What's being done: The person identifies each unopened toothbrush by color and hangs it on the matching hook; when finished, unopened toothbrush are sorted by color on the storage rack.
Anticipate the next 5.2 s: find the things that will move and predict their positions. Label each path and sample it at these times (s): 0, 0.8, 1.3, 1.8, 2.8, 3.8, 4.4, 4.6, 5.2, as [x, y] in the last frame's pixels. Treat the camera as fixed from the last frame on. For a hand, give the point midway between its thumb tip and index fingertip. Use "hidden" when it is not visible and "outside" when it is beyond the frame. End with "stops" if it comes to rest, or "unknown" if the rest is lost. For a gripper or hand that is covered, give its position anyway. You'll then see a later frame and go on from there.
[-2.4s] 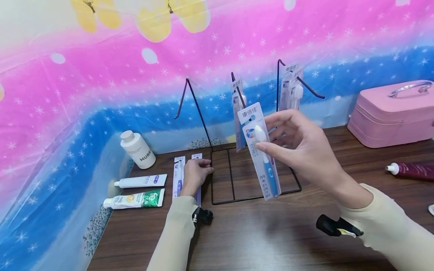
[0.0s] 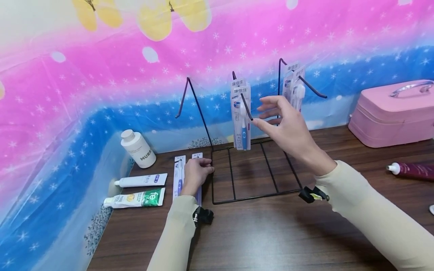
left hand: [209, 163] [209, 163] [209, 163] [209, 163] [209, 163] [189, 149] [192, 157] [194, 158] [196, 159]
right hand: [251, 112] [308, 114] [302, 131] [288, 153] [281, 163] stops

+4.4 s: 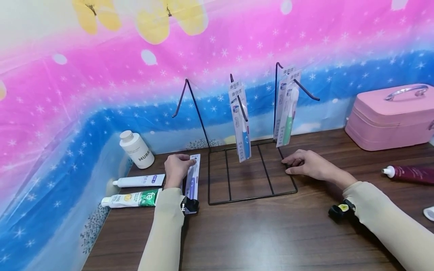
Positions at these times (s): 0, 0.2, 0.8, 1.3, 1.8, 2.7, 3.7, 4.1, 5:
purple toothbrush in blister pack: [193, 183] [193, 183] [193, 180] [193, 166] [199, 153] [198, 143] [191, 138] [188, 136] [190, 122]
left hand: [190, 158] [191, 159] [194, 160] [190, 145] [194, 130] [188, 123] [179, 121] [177, 121] [182, 110]

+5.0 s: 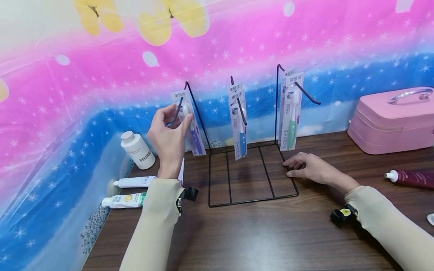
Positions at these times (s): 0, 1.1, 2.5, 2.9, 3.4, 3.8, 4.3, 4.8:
purple toothbrush in blister pack: [181, 176] [181, 176] [175, 185] [176, 186] [177, 185] [178, 184] [175, 176] [173, 163]
left hand: [183, 111] [182, 110] [175, 154] [175, 159] [178, 164] [178, 166] [176, 156] [170, 138]

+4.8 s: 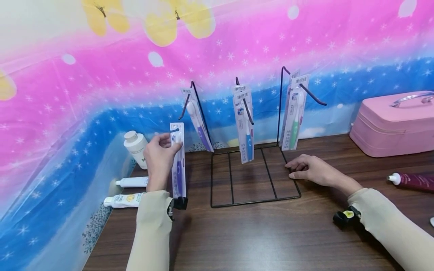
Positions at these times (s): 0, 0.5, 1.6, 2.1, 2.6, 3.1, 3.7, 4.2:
purple toothbrush in blister pack: [178, 162] [179, 148] [188, 157] [192, 156] [192, 151] [191, 140] [193, 129] [193, 126]
left hand: [174, 138] [171, 126] [178, 137] [181, 134] [181, 129] [182, 122] [185, 115] [186, 112]

